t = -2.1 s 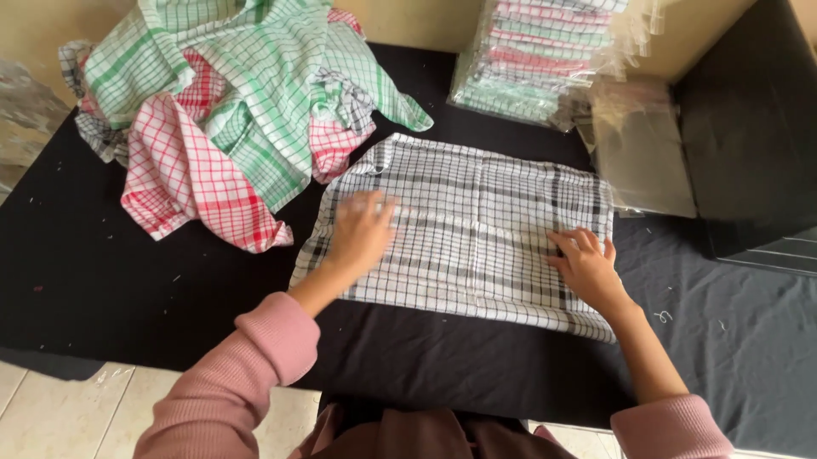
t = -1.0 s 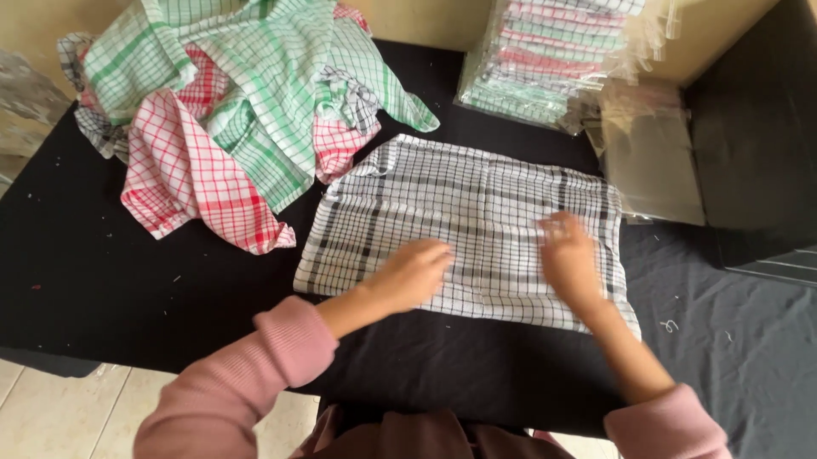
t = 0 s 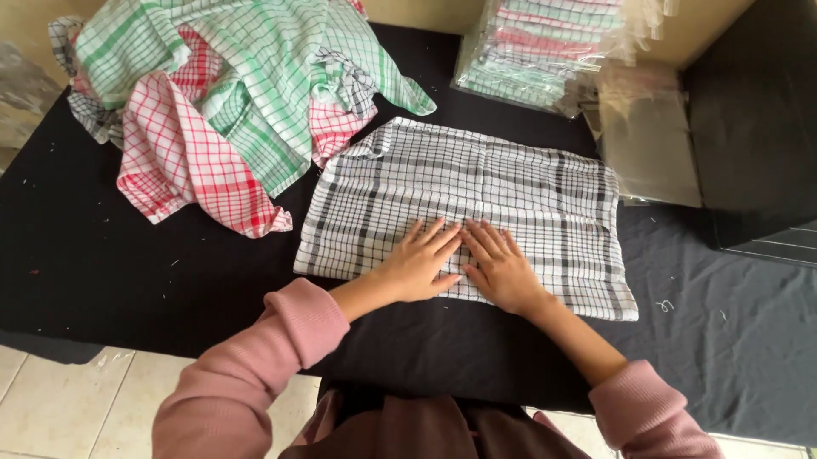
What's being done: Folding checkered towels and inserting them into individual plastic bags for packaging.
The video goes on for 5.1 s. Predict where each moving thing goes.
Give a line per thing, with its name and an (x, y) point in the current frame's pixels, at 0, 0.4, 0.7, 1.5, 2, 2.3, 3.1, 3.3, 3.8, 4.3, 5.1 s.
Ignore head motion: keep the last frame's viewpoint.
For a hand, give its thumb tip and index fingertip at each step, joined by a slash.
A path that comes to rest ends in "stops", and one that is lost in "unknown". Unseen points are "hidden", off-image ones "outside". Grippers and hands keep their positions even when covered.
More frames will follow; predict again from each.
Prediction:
black-and-white checkered towel: (470, 217) (467, 214) (466, 216) (469, 215) (470, 216) (471, 215) (460, 220) (464, 220) (472, 225) (462, 240) (466, 251)
left hand: (461, 278)/(460, 243) (381, 238)/(373, 197) (381, 238)/(373, 198) (379, 240)/(373, 195) (380, 242)/(374, 195) (469, 284)/(458, 255) (361, 212)/(353, 180) (359, 195)/(356, 177) (378, 145)/(381, 125) (338, 155)/(346, 153) (303, 270)/(322, 260)
right hand: (461, 265)/(460, 235) (599, 237)/(614, 225) (604, 231)/(615, 233) (615, 226)/(623, 230) (615, 239)/(619, 229) (486, 252)/(485, 225) (568, 246)/(589, 220) (581, 239)/(602, 218) (554, 169)/(555, 148) (596, 212)/(595, 201) (609, 312)/(592, 300)

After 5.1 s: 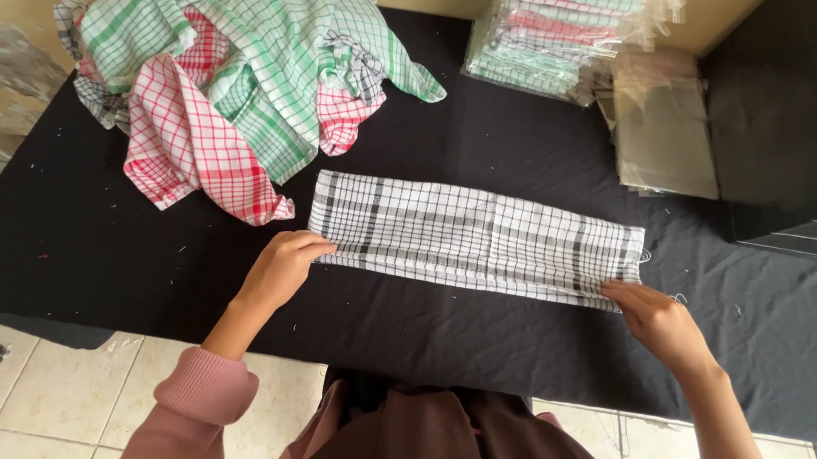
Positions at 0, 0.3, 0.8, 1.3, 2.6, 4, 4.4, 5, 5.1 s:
black-and-white checkered towel: (477, 240) (476, 242) (475, 241) (477, 243) (479, 239) (480, 239) (476, 243) (524, 247) (527, 247)
left hand: (314, 257)/(333, 247) (305, 257)/(324, 254) (386, 236)/(388, 227) (475, 237)/(482, 204) (411, 215)/(404, 182) (340, 217)/(324, 173) (338, 223)/(340, 184) (432, 206)/(447, 179) (434, 231)/(450, 200)
right hand: (621, 302)/(604, 290) (619, 307)/(606, 295) (575, 262)/(576, 241) (482, 228)/(496, 195) (554, 239)/(568, 210) (559, 227)/(567, 194) (423, 195)/(433, 175) (498, 188)/(466, 181) (509, 186)/(474, 185)

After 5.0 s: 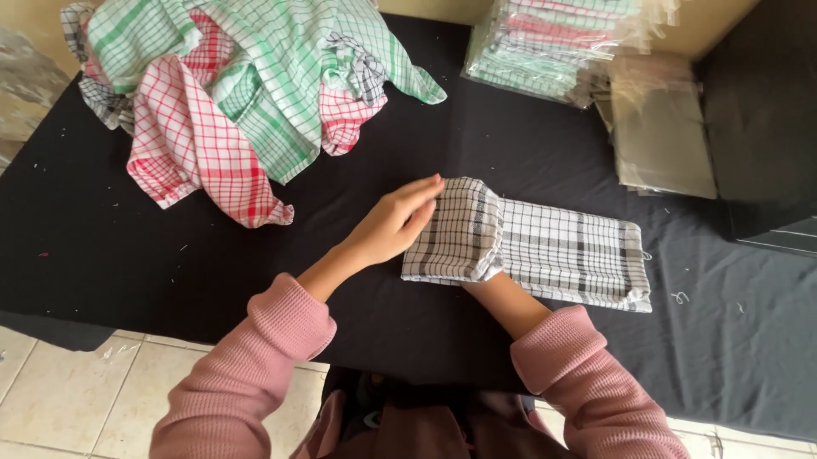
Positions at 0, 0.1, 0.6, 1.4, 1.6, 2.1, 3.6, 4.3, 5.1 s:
black-and-white checkered towel: (523, 247) (526, 248) (526, 247) (526, 248) (527, 248) (527, 248) (564, 256) stops
left hand: (432, 206)/(447, 179) (435, 230)/(450, 201) (443, 259)/(452, 223) (449, 287)/(434, 210) (450, 289)/(432, 212) (439, 241)/(416, 198) (516, 280)/(523, 245) (533, 296)/(545, 250) (531, 299)/(530, 253)
right hand: (497, 189)/(465, 184) (508, 188)/(474, 187) (486, 204)/(493, 185) (439, 230)/(453, 200) (455, 229)/(469, 201) (460, 230)/(478, 205) (527, 229)/(551, 220) (560, 234)/(563, 230) (525, 230)/(535, 211)

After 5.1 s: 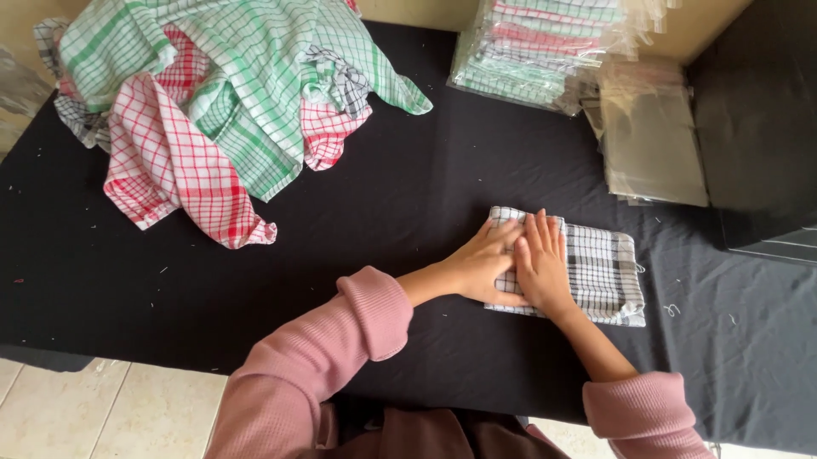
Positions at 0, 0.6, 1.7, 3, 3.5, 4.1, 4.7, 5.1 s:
black-and-white checkered towel: (563, 266) (550, 266) (508, 257) (515, 260) stops
clear plastic bag: hidden hidden hidden (650, 135) (654, 133) (496, 177) (463, 175) (468, 199)
left hand: (525, 311)/(523, 262) (492, 262)/(495, 228) (499, 280)/(510, 244) (487, 289)/(508, 263) (437, 221)/(427, 186) (464, 185)/(462, 171) (428, 150)/(442, 150) (469, 179)/(476, 179)
right hand: (518, 239)/(528, 218) (514, 238)/(520, 210) (550, 207)/(517, 215) (616, 186)/(631, 157) (636, 189)/(632, 193) (478, 243)/(476, 231) (475, 253)/(473, 243) (511, 193)/(520, 156)

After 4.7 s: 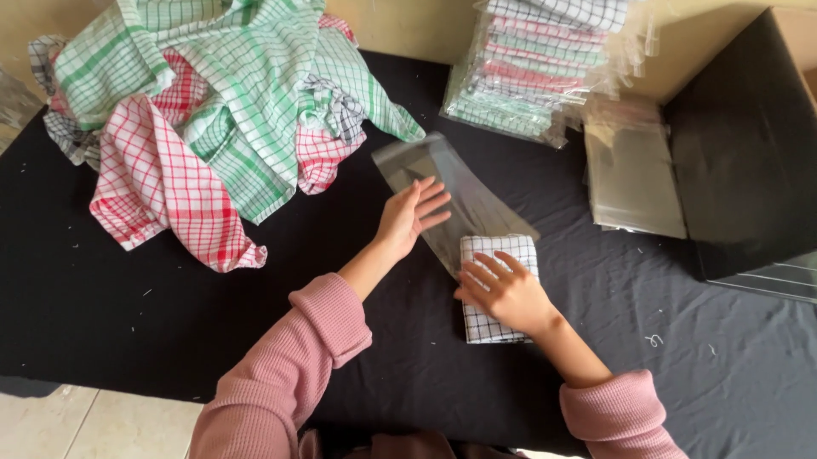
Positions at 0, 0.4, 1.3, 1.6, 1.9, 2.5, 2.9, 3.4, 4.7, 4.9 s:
clear plastic bag: (454, 207) (460, 232) (438, 203) (445, 209) (445, 182) (447, 189) (461, 192) (459, 189) (484, 196) (478, 195)
left hand: (420, 180)/(434, 180) (461, 213)/(468, 212) (456, 226)/(456, 223) (453, 240)/(429, 180) (419, 197)/(390, 195) (463, 234)/(465, 238) (447, 213)/(450, 217) (442, 213)/(456, 200) (457, 243)/(474, 199) (455, 244)/(472, 205)
right hand: (465, 284)/(464, 274) (502, 229)/(510, 194) (498, 243)/(486, 241) (501, 216)/(505, 220) (484, 212)/(502, 182) (482, 225)/(483, 192) (523, 200)/(530, 194) (511, 267)/(527, 275) (516, 250)/(511, 240) (528, 239)/(525, 229)

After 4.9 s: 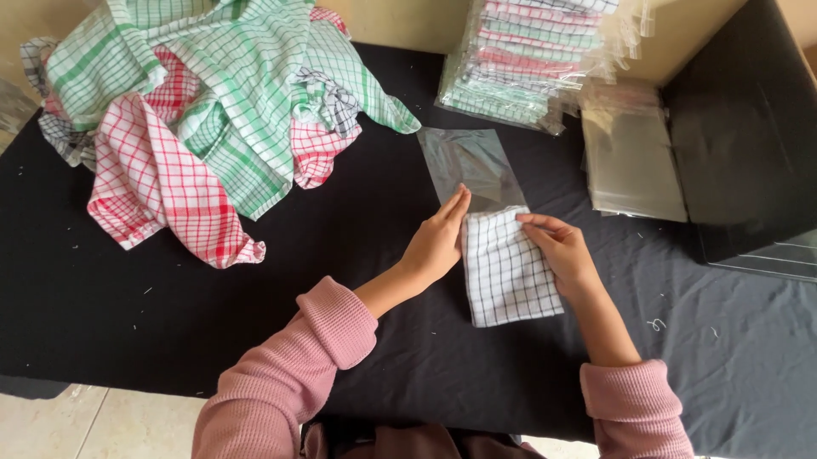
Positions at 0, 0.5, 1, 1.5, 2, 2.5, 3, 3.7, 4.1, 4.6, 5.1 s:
black-and-white checkered towel: (509, 266) (513, 261) (498, 268) (488, 269) (482, 264) (484, 266) (465, 230) (465, 225) (468, 241) (462, 255) (457, 239)
clear plastic bag: (475, 182) (459, 178) (432, 188) (417, 196) (430, 201) (430, 202) (401, 196) (404, 203) (419, 216) (412, 247) (407, 239)
left hand: (453, 233)/(469, 193) (466, 245)/(489, 214) (479, 241)/(484, 235) (463, 250)/(461, 228) (467, 296)/(482, 240) (412, 263)/(461, 236) (440, 261)/(466, 233) (447, 190)/(454, 171) (448, 217)/(442, 202) (442, 246)/(435, 233) (457, 231)/(445, 220)
right hand: (526, 226)/(523, 216) (510, 234)/(510, 214) (501, 230)/(498, 219) (484, 229)/(483, 218) (501, 227)/(506, 223) (510, 283)/(533, 257) (490, 216)/(502, 198) (495, 211)/(493, 204) (496, 224)/(488, 222) (503, 233)/(490, 219) (492, 221)/(492, 201)

